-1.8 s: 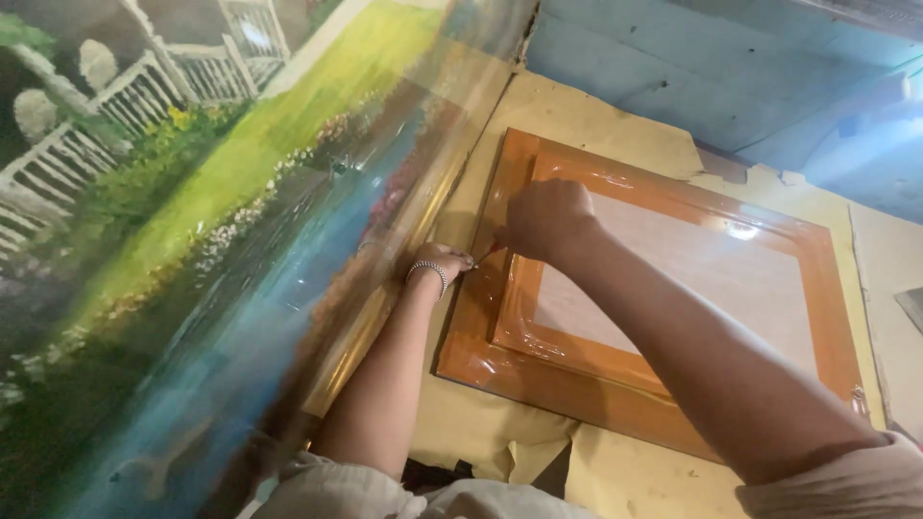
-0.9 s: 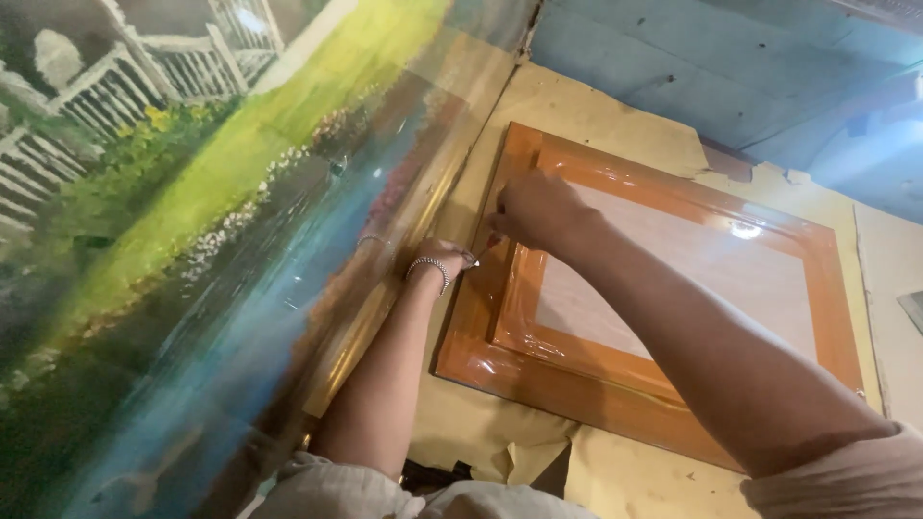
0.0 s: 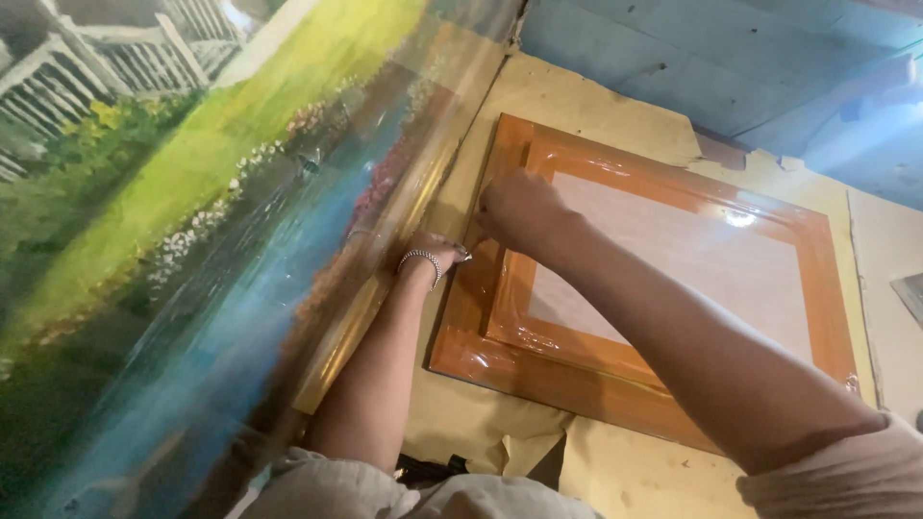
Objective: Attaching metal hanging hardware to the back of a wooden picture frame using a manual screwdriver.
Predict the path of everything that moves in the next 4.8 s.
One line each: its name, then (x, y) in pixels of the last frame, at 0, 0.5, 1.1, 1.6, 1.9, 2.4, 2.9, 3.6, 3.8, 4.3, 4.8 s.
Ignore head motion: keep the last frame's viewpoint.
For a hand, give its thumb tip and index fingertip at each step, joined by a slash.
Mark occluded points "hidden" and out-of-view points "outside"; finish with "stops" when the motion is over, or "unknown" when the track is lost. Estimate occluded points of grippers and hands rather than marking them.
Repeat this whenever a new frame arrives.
screwdriver with red and clear handle: (483, 235) (484, 240) (490, 236) (501, 241) (500, 245) (497, 247) (498, 254) (513, 258) (512, 246) (495, 238) (492, 230)
right hand: (483, 222)/(488, 223) (487, 231)/(495, 234) (502, 225)/(489, 232) (514, 239)/(506, 229) (520, 242)/(505, 233) (514, 240)/(499, 238) (500, 251)/(503, 239) (519, 260)/(522, 246) (535, 250)/(516, 238) (510, 233)/(496, 224) (501, 217)/(498, 208)

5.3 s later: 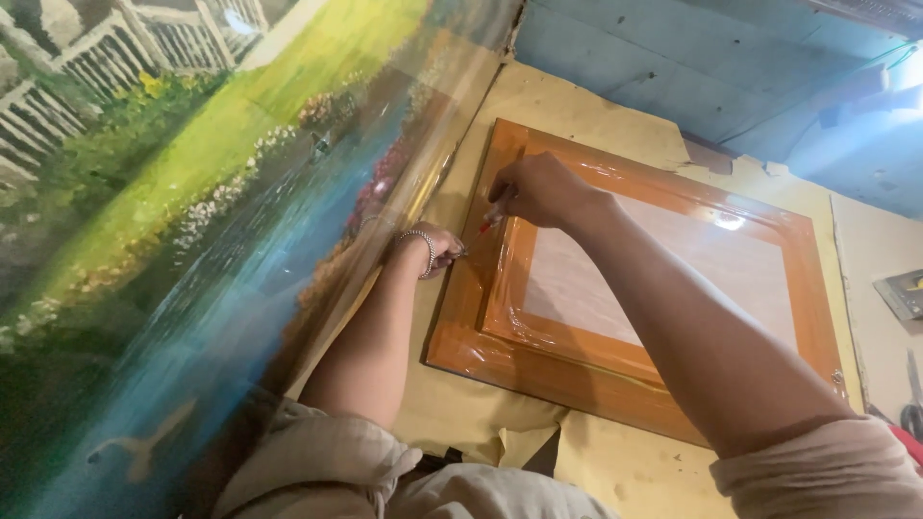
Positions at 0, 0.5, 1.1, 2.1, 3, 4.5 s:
screwdriver with red and clear handle: (487, 223) (487, 221) (481, 227) (486, 236) (521, 256) (487, 238)
right hand: (498, 208)/(494, 199) (503, 210)/(492, 201) (496, 216)/(483, 215) (495, 227)/(495, 228) (547, 275)/(544, 257) (494, 231)/(489, 229)

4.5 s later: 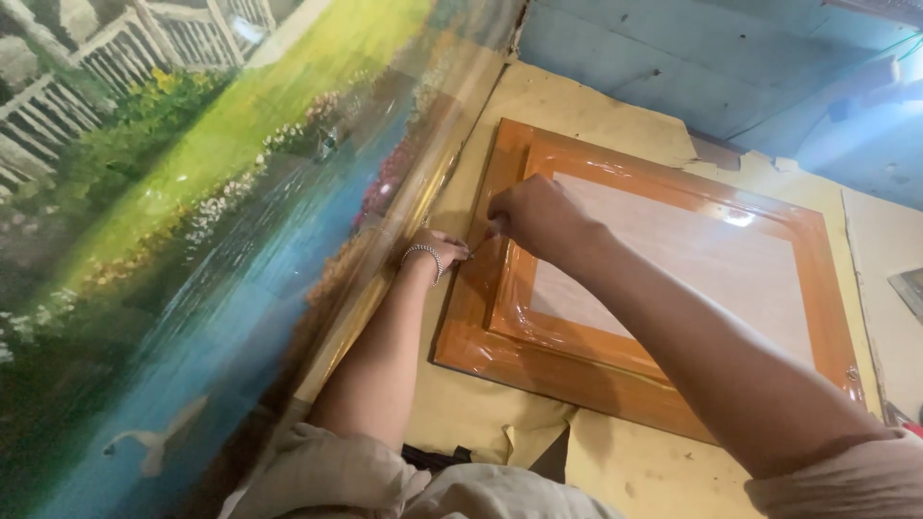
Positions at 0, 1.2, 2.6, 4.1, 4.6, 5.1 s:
screwdriver with red and clear handle: (490, 235) (489, 227) (484, 235) (488, 230) (488, 230) (483, 216)
left hand: (466, 256)/(464, 248) (466, 255)/(464, 249) (477, 289)/(476, 263) (476, 291)/(482, 272) stops
right hand: (498, 228)/(492, 226) (486, 207)/(511, 212) (494, 217)/(506, 219) (492, 214)/(512, 221) (485, 205)/(506, 223) (481, 201)/(481, 203)

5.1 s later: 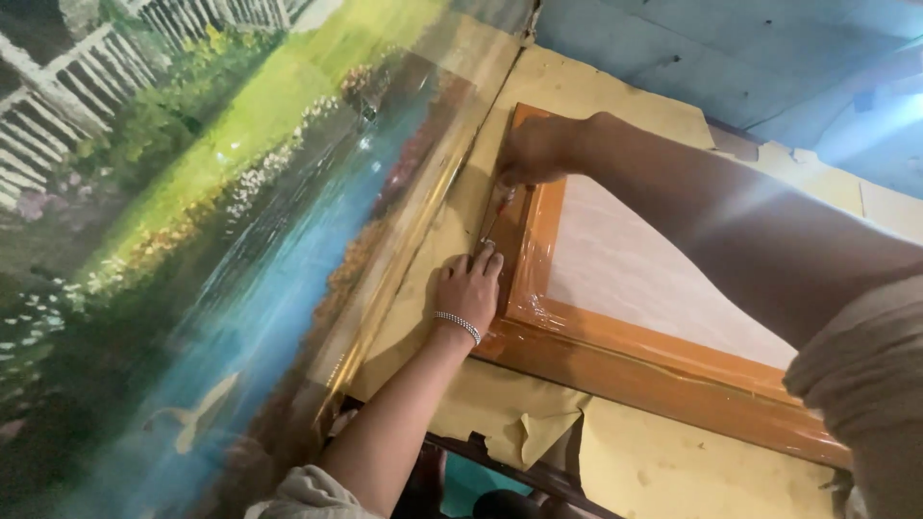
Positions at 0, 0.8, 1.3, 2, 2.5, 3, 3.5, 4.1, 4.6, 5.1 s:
right hand: (503, 187)/(501, 189) (494, 200)/(517, 196) (503, 179)/(515, 179) (525, 187)/(509, 179) (513, 191)/(488, 165) (502, 199)/(519, 190) (499, 194)/(521, 187) (512, 198)/(494, 173) (502, 188)/(520, 180) (498, 195)/(527, 200)

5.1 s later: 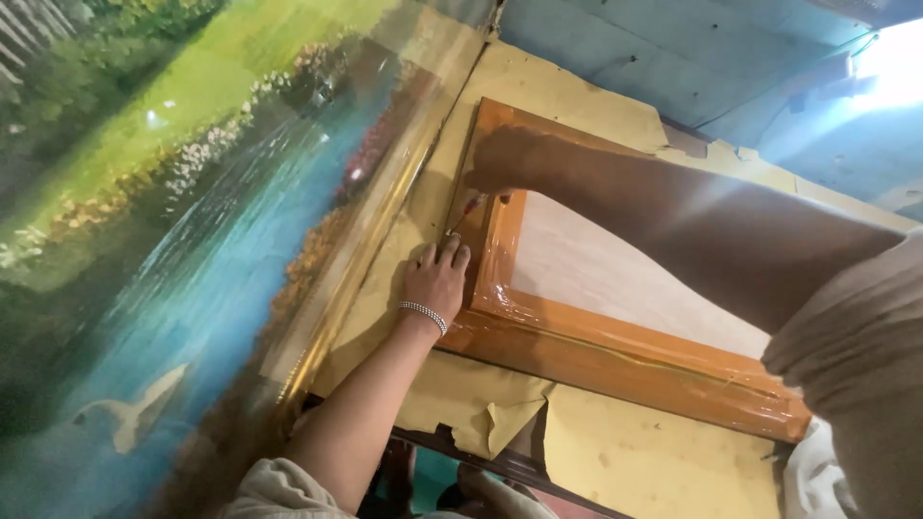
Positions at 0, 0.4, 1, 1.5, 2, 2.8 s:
right hand: (462, 186)/(492, 191) (442, 187)/(453, 191) (454, 186)/(463, 190) (468, 197)/(458, 200) (479, 205)/(476, 211) (470, 181)/(480, 185)

